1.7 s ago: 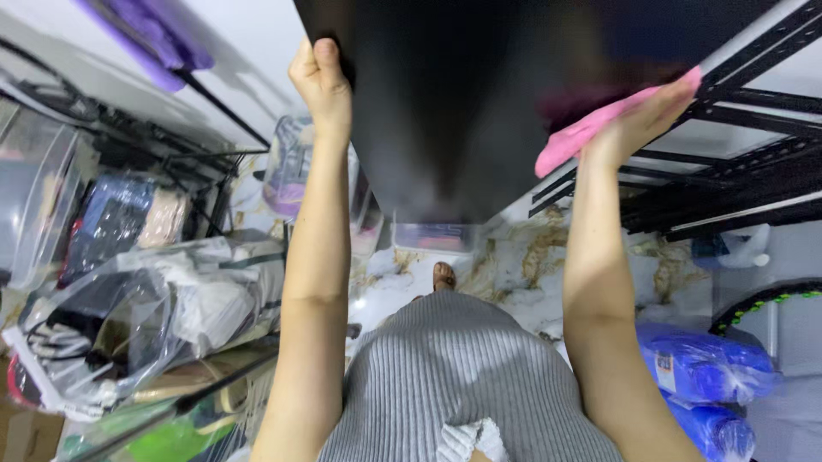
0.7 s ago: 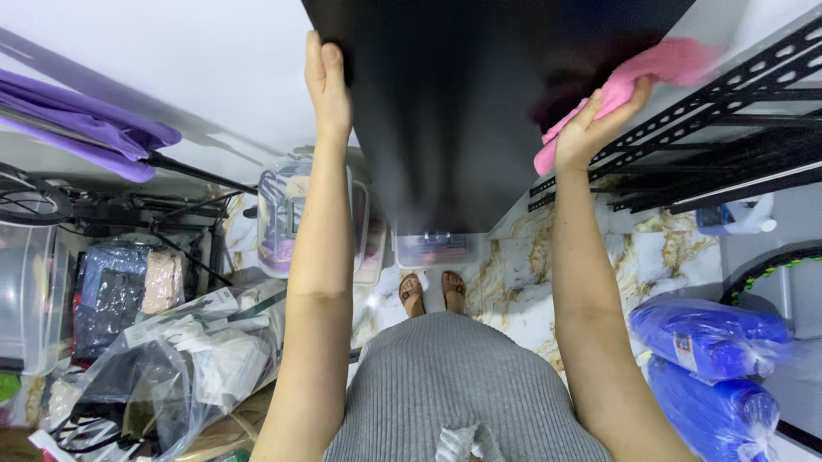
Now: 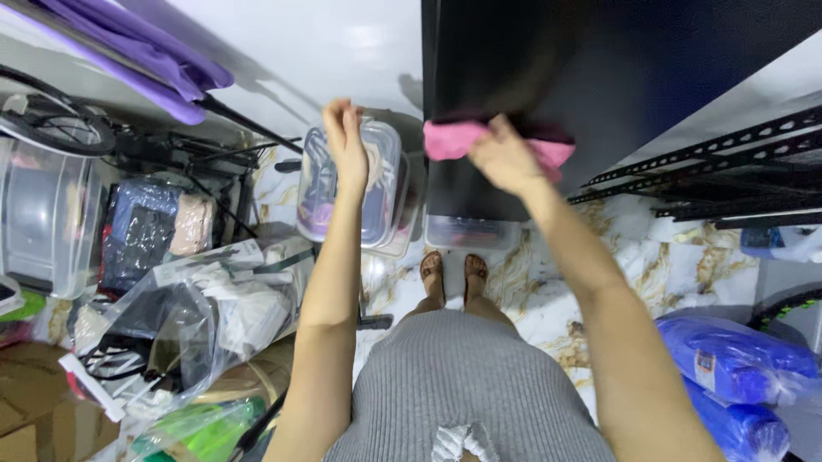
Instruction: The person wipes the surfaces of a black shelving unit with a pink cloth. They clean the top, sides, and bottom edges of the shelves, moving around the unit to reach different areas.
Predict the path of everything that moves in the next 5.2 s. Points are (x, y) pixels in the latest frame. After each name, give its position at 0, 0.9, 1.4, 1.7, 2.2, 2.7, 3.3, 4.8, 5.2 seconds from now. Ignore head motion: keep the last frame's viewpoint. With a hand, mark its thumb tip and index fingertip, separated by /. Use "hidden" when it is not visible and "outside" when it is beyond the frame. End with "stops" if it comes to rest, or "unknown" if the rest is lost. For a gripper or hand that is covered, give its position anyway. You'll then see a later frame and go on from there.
pink cloth: (495, 144) (569, 204) (640, 88) (526, 187) (446, 210) (431, 201) (559, 230) (523, 221) (523, 223)
black shelf panel: (539, 83) (539, 83) (539, 83) (539, 83) (539, 83) (539, 83) (539, 83) (489, 210) (500, 214)
left hand: (349, 108)/(348, 100) (551, 200)/(548, 177) (520, 191)/(531, 182) (455, 214)/(463, 212) (408, 221)/(414, 217) (404, 227)/(411, 223) (416, 224)/(422, 222) (435, 195)/(434, 188) (449, 197)/(449, 189)
right hand: (484, 140)/(478, 121) (573, 197)/(595, 170) (616, 140)/(614, 115) (526, 189)/(519, 178) (445, 217)/(438, 212) (433, 210)/(426, 202) (523, 224)/(525, 222) (524, 221)/(531, 211) (511, 218)/(511, 217)

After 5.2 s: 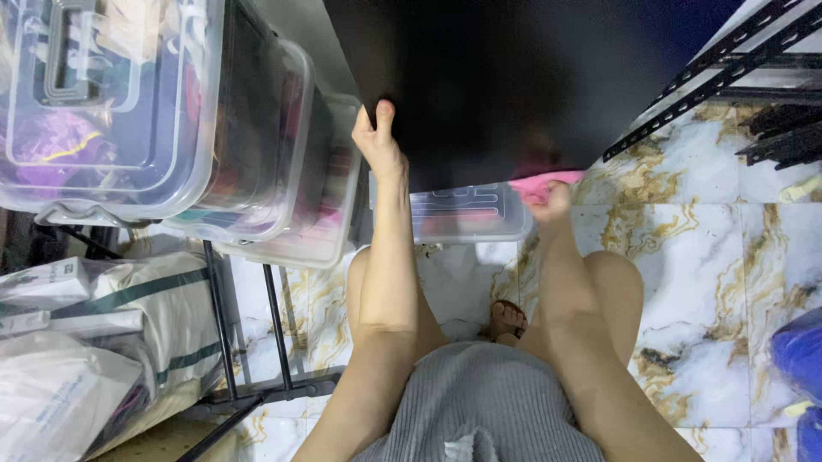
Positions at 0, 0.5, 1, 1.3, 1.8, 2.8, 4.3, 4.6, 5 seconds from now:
pink cloth: (545, 184) (442, 202) (602, 151) (629, 87) (668, 37) hidden hidden hidden hidden
black shelf panel: (501, 83) (515, 82) (502, 50) (479, 21) outside hidden hidden hidden hidden
left hand: (383, 102)/(387, 96) (383, 96)/(389, 92) (364, 100)/(368, 91) (349, 105)/(351, 93) (351, 104)/(355, 102) unknown
right hand: (522, 179)/(521, 176) (443, 191)/(444, 188) (606, 153)/(618, 121) (623, 110)/(644, 64) (656, 65)/outside unknown

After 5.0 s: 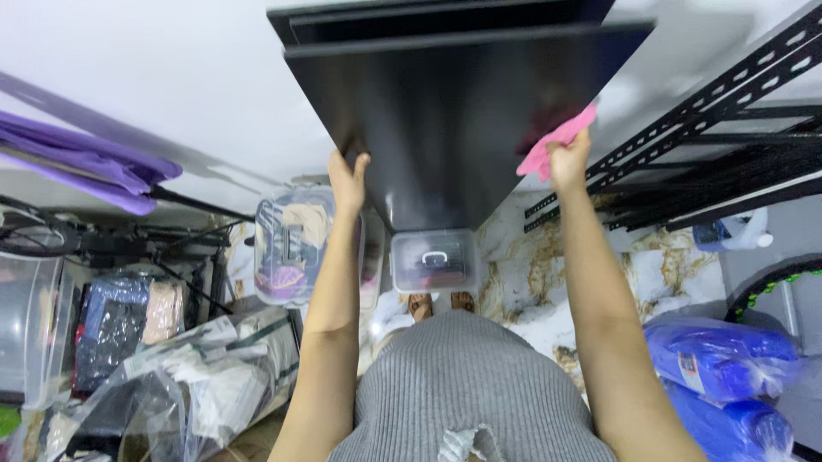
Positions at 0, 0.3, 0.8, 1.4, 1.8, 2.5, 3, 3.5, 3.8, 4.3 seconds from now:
pink cloth: (555, 141) (540, 148) (579, 131) (417, 201) (380, 382) outside outside outside outside outside
black shelf panel: (450, 122) (446, 123) (440, 103) (440, 103) (440, 103) (440, 103) hidden hidden hidden hidden
left hand: (366, 157)/(345, 141) (365, 157)/(346, 145) (351, 153)/(321, 137) (374, 266)/(345, 256) (435, 398)/(411, 407) outside outside outside outside outside
right hand: (552, 145)/(564, 114) (542, 148)/(559, 118) (561, 149)/(596, 126) (418, 187)/(385, 185) (378, 355)/(366, 373) outside outside outside outside outside

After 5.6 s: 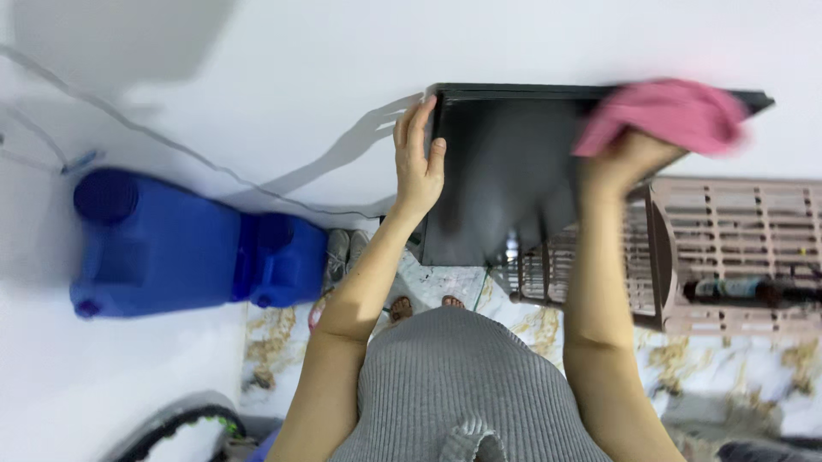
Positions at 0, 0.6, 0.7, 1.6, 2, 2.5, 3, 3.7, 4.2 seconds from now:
pink cloth: (665, 115) (678, 116) (722, 128) (487, 104) (469, 107) (475, 110) (541, 124) (748, 101) (743, 123)
left hand: (439, 137)/(428, 105) (423, 141)/(406, 118) (428, 143)/(415, 120) (376, 151)/(402, 126) (363, 163)/(384, 144) (355, 163)/(374, 143) (414, 147)/(416, 131) (557, 160)/(571, 133) (642, 145)/(664, 93)
right hand: (614, 108)/(640, 91) (601, 120)/(617, 96) (621, 120)/(643, 95) (464, 150)/(452, 120) (453, 154)/(441, 127) (448, 153)/(440, 133) (503, 155)/(507, 130) (711, 123)/(749, 91) (764, 135)/(779, 115)

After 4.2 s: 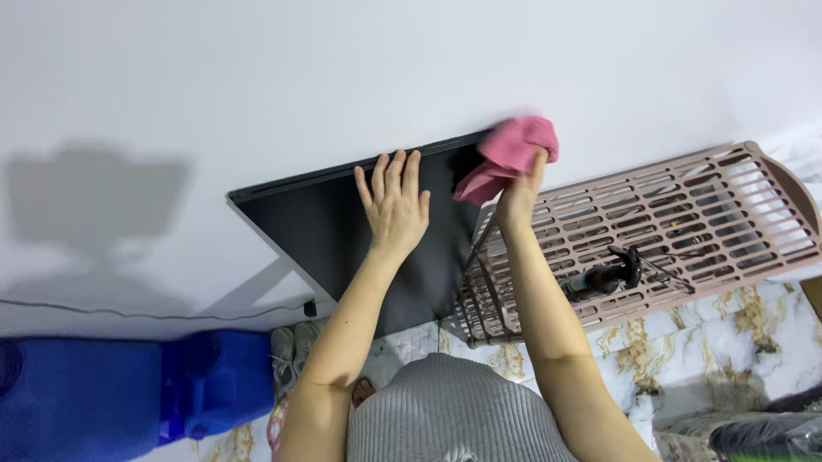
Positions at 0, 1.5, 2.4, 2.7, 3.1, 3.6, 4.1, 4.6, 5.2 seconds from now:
pink cloth: (511, 154) (522, 190) (315, 223) (242, 258) (290, 272) (293, 262) (333, 292) (317, 291) (349, 314)
black shelf panel: (385, 237) (400, 268) (358, 278) (347, 283) (330, 284) (300, 295) (333, 308) (378, 255) (386, 287)
left hand: (427, 193)/(415, 153) (437, 240)/(433, 215) (190, 301)/(213, 239) (220, 275)/(244, 241) (217, 261)/(244, 243) (262, 264)/(269, 247) (318, 296)/(311, 286) (331, 293)/(326, 283) (358, 316)/(355, 309)
right hand: (527, 159)/(533, 141) (552, 211)/(540, 189) (226, 270)/(235, 257) (193, 297)/(165, 273) (265, 249)/(290, 234) (256, 254)/(272, 237) (277, 264)/(280, 252) (333, 314)/(322, 302) (359, 323)/(352, 320)

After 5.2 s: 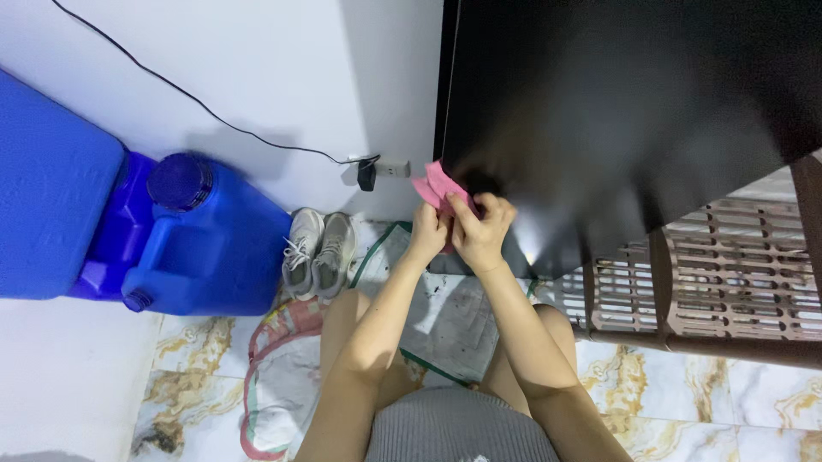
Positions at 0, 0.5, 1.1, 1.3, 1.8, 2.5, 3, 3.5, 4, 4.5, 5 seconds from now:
pink cloth: (439, 190) (439, 212) (440, 243) (538, 136) outside (684, 165) (503, 228) (476, 196) (637, 153) (746, 157) (706, 195)
black shelf panel: (591, 115) (585, 126) (612, 155) (612, 155) (612, 155) (612, 155) (612, 155) (612, 155) (612, 155) (625, 142) (602, 166)
left hand: (447, 206)/(446, 192) (441, 222)/(441, 212) (423, 239)/(434, 218) (438, 190)/(431, 149) (452, 131)/(447, 95) (412, 175)/(424, 146) (383, 199)/(395, 179) (405, 200)/(409, 180) (441, 200)/(439, 181) (453, 192)/(436, 169) (440, 186)/(432, 181)
right hand: (456, 210)/(451, 196) (441, 224)/(447, 216) (435, 265)/(448, 230) (536, 181)/(558, 156) (625, 16)/outside (632, 168)/(679, 161) (501, 235)/(499, 226) (464, 212)/(451, 194) (564, 172)/(573, 160) (713, 166)/(768, 164) (732, 183)/(783, 182)

